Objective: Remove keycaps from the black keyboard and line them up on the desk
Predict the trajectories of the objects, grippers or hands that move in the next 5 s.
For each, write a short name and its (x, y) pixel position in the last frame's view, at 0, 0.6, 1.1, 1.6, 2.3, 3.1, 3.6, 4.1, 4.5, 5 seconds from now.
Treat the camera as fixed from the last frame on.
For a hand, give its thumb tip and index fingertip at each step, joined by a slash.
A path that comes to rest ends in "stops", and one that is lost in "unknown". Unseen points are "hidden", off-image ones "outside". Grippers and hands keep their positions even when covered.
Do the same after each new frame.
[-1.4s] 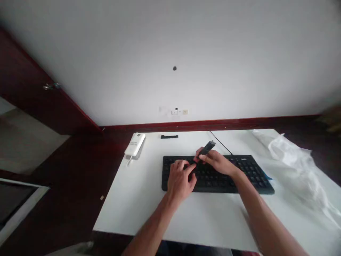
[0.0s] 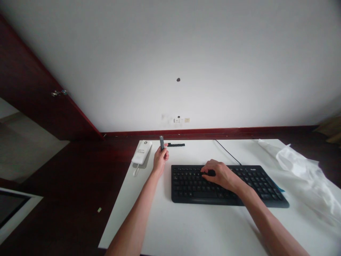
dark gray keycap puller tool: (162, 144) (161, 144) (160, 143) (160, 142) (160, 142) (160, 142) (164, 142) (209, 163) (232, 158) (232, 158)
black keycap: (202, 173) (204, 161) (188, 144) stops
left hand: (167, 148)/(167, 144) (166, 147)/(167, 145) (165, 146)/(166, 144) (165, 145)/(166, 143) (165, 146)/(166, 143) (165, 146)/(166, 143) (168, 146)/(171, 147) (202, 174)/(198, 168) (211, 188)/(208, 172) (220, 197)/(211, 173)
right hand: (204, 174)/(202, 174) (203, 162)/(201, 160) (188, 145)/(187, 144) (188, 146)/(186, 144) (186, 146)/(185, 143) (185, 146)/(184, 144) (185, 149)/(184, 146) (208, 162)/(205, 161) (232, 157)/(225, 157) (227, 158)/(225, 155)

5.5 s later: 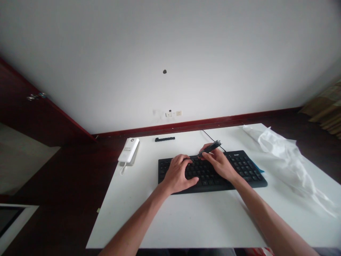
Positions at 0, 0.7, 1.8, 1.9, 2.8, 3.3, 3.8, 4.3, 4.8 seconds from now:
dark gray keycap puller tool: (211, 148) (208, 149) (197, 152) (196, 153) (203, 152) (208, 147) (211, 146) (195, 163) (148, 142)
left hand: (198, 179)/(195, 164) (197, 180)/(194, 164) (186, 168)/(190, 165) (188, 171)/(192, 166) (191, 174)/(195, 165) (191, 174)/(195, 165) (190, 172)/(193, 157) (185, 167)/(190, 153) (151, 147)/(153, 145)
right hand: (204, 153)/(203, 151) (202, 155)/(199, 154) (193, 159)/(191, 158) (193, 160)/(190, 160) (198, 159)/(194, 159) (201, 155)/(198, 154) (202, 153)/(200, 150) (187, 170)/(186, 164) (195, 164)/(192, 162)

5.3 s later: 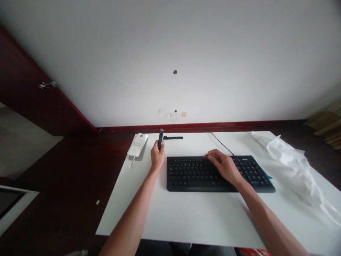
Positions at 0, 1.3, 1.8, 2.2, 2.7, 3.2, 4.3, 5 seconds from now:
black keycap: (207, 156) (208, 155) (210, 157) (208, 153) (189, 137) (186, 137) stops
right hand: (208, 156)/(207, 156) (210, 157)/(205, 152) (208, 160)/(209, 158) (207, 155)/(205, 149) (189, 139)/(189, 137) (187, 139)/(186, 137) stops

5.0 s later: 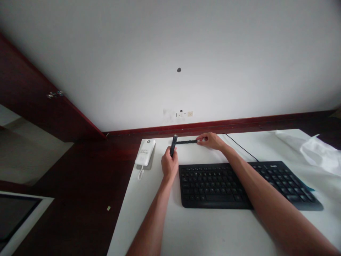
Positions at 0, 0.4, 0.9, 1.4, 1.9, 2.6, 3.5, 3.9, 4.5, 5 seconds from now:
dark gray keycap puller tool: (173, 146) (174, 146) (173, 146) (173, 145) (174, 146) (173, 145) (201, 151) (247, 150) (254, 152) (251, 156)
left hand: (174, 151)/(176, 149) (174, 151)/(177, 149) (174, 151)/(176, 149) (174, 151)/(176, 149) (174, 151)/(177, 149) (174, 151)/(177, 149) (196, 164)/(194, 146) (229, 191)/(226, 173) (231, 192)/(228, 172) (231, 182)/(229, 174)
right hand: (199, 142)/(197, 140) (198, 142)/(197, 140) (198, 142)/(197, 140) (198, 143)/(197, 141) (197, 143)/(196, 141) (197, 143)/(196, 140) (198, 158)/(194, 155) (240, 153)/(237, 153) (245, 154)/(237, 150) (242, 161)/(232, 155)

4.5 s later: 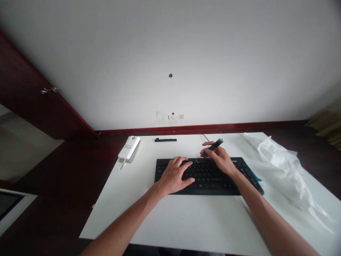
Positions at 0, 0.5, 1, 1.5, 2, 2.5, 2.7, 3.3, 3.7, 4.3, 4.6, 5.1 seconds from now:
dark gray keycap puller tool: (214, 147) (210, 150) (208, 152) (200, 151) (191, 156) (205, 154) (207, 153) (213, 148) (211, 149) (209, 151) (206, 154) (211, 154)
left hand: (194, 180)/(194, 163) (195, 172)/(195, 166) (195, 174)/(195, 166) (191, 169)/(194, 169) (192, 172)/(195, 170) (192, 171)/(197, 168) (192, 171)/(197, 168) (194, 172)/(198, 164) (199, 175)/(200, 165) (197, 175)/(200, 166) (194, 170)/(197, 167) (196, 174)/(201, 168)
right hand: (205, 148)/(203, 145) (203, 154)/(198, 150) (200, 155)/(194, 157) (196, 158)/(193, 158) (191, 163)/(192, 165) (199, 162)/(194, 162) (200, 163)/(194, 161) (204, 156)/(200, 157) (203, 158)/(201, 157) (203, 159)/(200, 161) (200, 163)/(196, 161) (204, 164)/(199, 163)

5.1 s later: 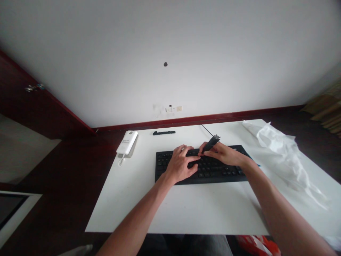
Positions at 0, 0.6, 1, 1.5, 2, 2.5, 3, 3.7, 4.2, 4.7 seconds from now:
dark gray keycap puller tool: (211, 144) (214, 137) (214, 137) (214, 140) (212, 139) (210, 144) (215, 142) (217, 138) stops
left hand: (197, 164)/(201, 158) (194, 160)/(199, 154) (203, 166)/(205, 155) (203, 165)/(203, 155) (202, 166)/(203, 155) (202, 166)/(204, 158) (202, 167)/(204, 157) (206, 167)/(207, 157) (209, 163)/(208, 156) (209, 163)/(207, 156)
right hand: (204, 154)/(199, 153) (206, 144)/(202, 144) (207, 147)/(204, 147) (207, 150)/(204, 150) (205, 149)/(203, 150) (204, 155)/(200, 153) (207, 151)/(204, 149) (209, 148)/(207, 148) (211, 150)/(208, 149) (210, 152)/(206, 150)

